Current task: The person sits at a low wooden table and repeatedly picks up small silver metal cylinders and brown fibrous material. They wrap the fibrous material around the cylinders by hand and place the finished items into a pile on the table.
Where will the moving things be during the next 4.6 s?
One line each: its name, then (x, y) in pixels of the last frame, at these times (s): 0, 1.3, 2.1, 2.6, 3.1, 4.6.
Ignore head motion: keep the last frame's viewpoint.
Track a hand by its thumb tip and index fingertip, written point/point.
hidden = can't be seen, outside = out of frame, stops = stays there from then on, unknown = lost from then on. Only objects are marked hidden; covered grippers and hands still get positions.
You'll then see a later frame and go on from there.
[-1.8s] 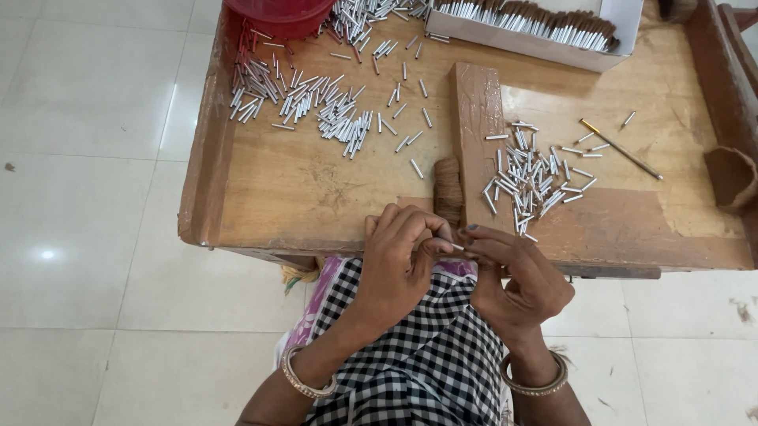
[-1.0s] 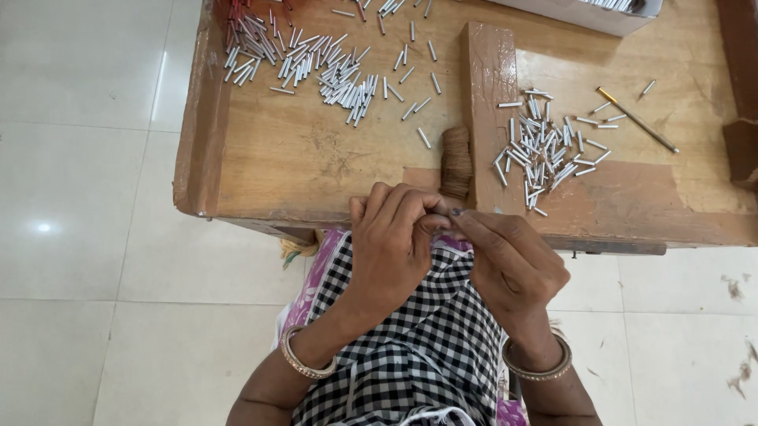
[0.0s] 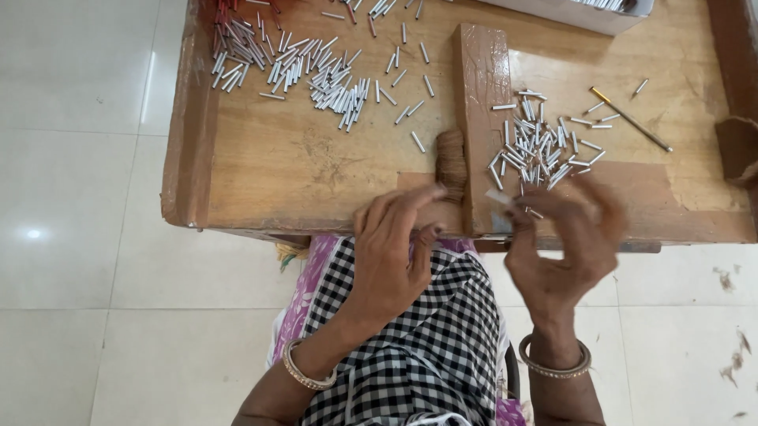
small silver tube: (418, 141) (418, 141) (418, 141) (472, 224) (464, 227) hidden
left hand: (445, 231)/(443, 209) (461, 218)/(457, 210) (461, 220)/(462, 210) (451, 219)/(458, 211) (445, 220)/(444, 217) (445, 224)/(431, 165)
right hand: (529, 211)/(525, 198) (476, 220)/(483, 216) (503, 224)/(488, 218) (496, 226)/(493, 220) (497, 219)/(487, 218) (462, 188)/(464, 177)

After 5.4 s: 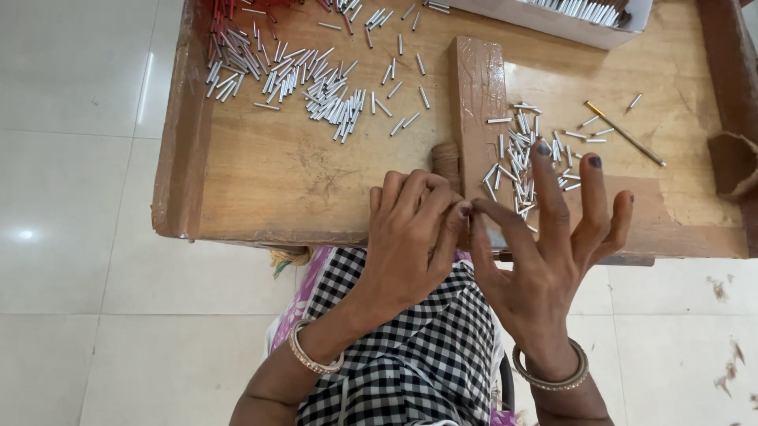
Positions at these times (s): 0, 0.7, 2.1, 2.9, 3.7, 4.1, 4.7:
small silver tube: (397, 127) (397, 127) (452, 230) (450, 236) hidden hidden hidden
left hand: (464, 217)/(458, 202) (465, 237)/(460, 228) (411, 229)/(427, 215) (418, 230)/(431, 224) (437, 210)/(440, 180) (448, 206)/(455, 188) (462, 236)/(463, 230)
right hand: (476, 215)/(485, 203) (492, 228)/(479, 221) (480, 229)/(472, 215) (483, 229)/(472, 230) (451, 202)/(452, 195) (477, 219)/(479, 212) (505, 223)/(492, 221)

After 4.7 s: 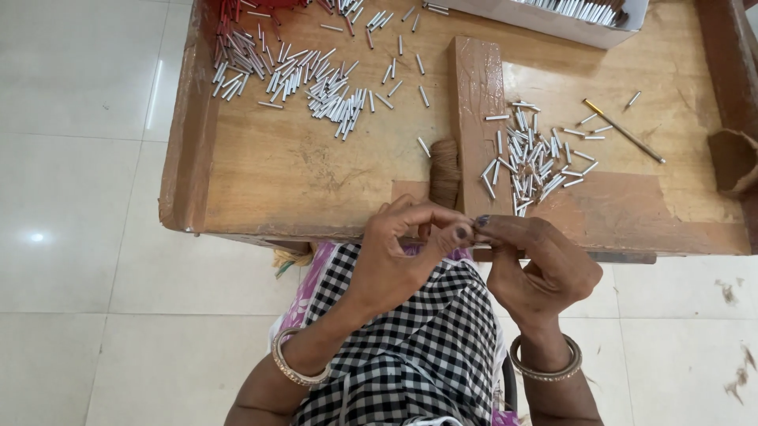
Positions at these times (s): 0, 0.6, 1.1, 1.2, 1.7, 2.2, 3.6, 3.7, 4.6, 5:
small silver tube: (424, 147) (424, 158) (467, 240) (467, 242) (456, 229) (447, 228) (438, 237) (437, 235) (423, 224) (421, 222)
left hand: (464, 235)/(466, 230) (411, 156)/(418, 144) (441, 237)/(454, 230) (442, 238)/(451, 233) (428, 226)/(434, 220) (424, 223)/(425, 219) (421, 238)/(427, 226) (418, 238)/(424, 226) (406, 225)/(408, 214) (405, 222)/(408, 213)
right hand: (507, 223)/(494, 220) (517, 223)/(505, 221) (489, 237)/(490, 233) (489, 240)/(488, 235) (481, 233)/(477, 214) (467, 234)/(458, 206) (487, 218)/(468, 225) (488, 225)/(470, 224) (470, 225)/(459, 217) (461, 234)/(460, 203)

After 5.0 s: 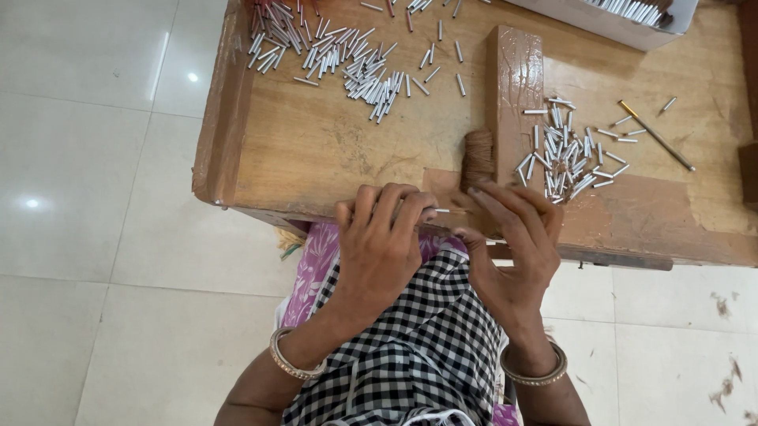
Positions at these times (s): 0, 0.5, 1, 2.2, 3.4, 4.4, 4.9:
small silver tube: (442, 211) (455, 239) (461, 254) hidden hidden hidden hidden
small silver tube: hidden hidden hidden hidden hidden (390, 119) (478, 234)
left hand: (421, 210)/(426, 202) (444, 230)/(445, 227) (444, 251)/(452, 247) (456, 174)/(470, 130) (493, 208)/(488, 202) (385, 123)/(372, 114) (456, 221)/(466, 218)
right hand: (478, 225)/(481, 194) (480, 236)/(470, 227) (488, 252)/(479, 249) (489, 210)/(491, 189) (505, 224)/(517, 198) (509, 222)/(497, 213) (507, 234)/(504, 225)

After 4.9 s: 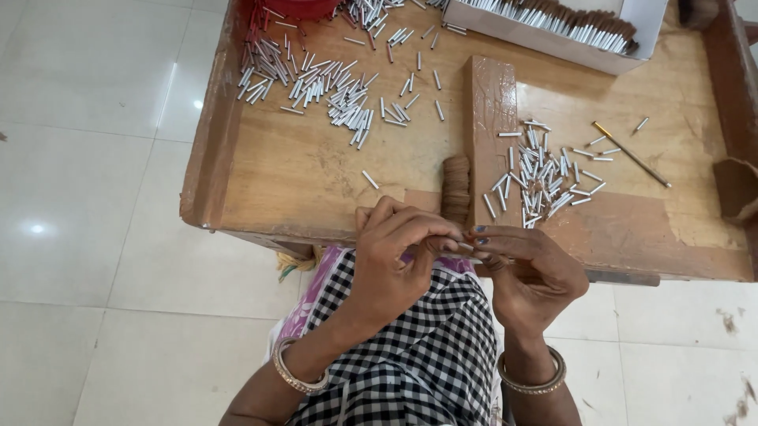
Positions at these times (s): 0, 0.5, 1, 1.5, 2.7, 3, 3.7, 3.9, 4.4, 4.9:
small silver tube: (463, 246) (456, 242) (450, 239) (443, 233) (456, 252) (452, 258) hidden hidden hidden hidden
left hand: (442, 235)/(451, 231) (421, 238)/(442, 226) (415, 237)/(439, 221) (417, 237)/(425, 228) (429, 250)/(442, 242) (428, 255)/(442, 245) (450, 214)/(454, 189) (454, 211)/(455, 191) (470, 234)/(466, 227) (464, 241)/(461, 236)
right hand: (492, 247)/(488, 238) (489, 241)/(481, 234) (480, 244)/(466, 225) (466, 247)/(466, 243) (476, 252)/(475, 246) (475, 256)/(467, 256) (465, 209)/(467, 207) (473, 223)/(477, 213) (490, 235)/(486, 222) (492, 241)/(479, 230)

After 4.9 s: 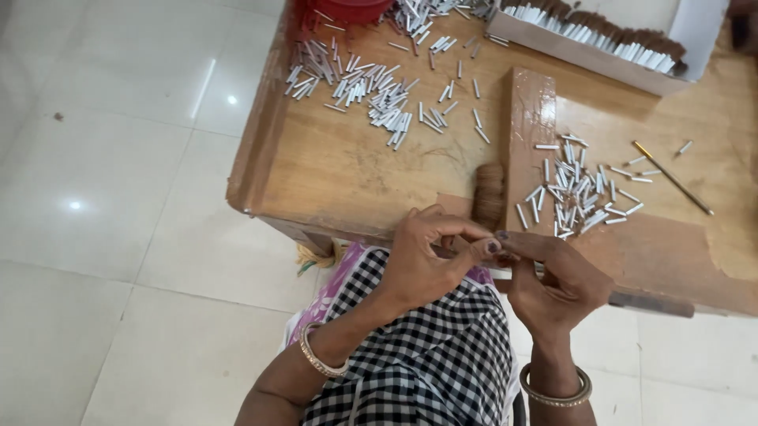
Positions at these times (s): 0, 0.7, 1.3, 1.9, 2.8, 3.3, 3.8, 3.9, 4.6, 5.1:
small silver tube: hidden (492, 245) (489, 243) (479, 238) (456, 245) (462, 253) (464, 256) (464, 256) (456, 252) (448, 230)
left hand: (492, 245)/(489, 240) (477, 240)/(480, 236) (470, 235)/(474, 228) (459, 234)/(460, 227) (474, 253)/(463, 244) (477, 263)/(472, 253) (477, 265)/(476, 254) (477, 265)/(476, 254) (471, 262)/(468, 252) (423, 235)/(452, 217)
right hand: (520, 248)/(508, 235) (513, 247)/(518, 242) (519, 245)/(512, 236) (504, 249)/(493, 221) (500, 249)/(513, 233) (506, 246)/(497, 246) (521, 260)/(505, 252) (521, 260)/(507, 251) (517, 258)/(500, 247) (497, 240)/(496, 229)

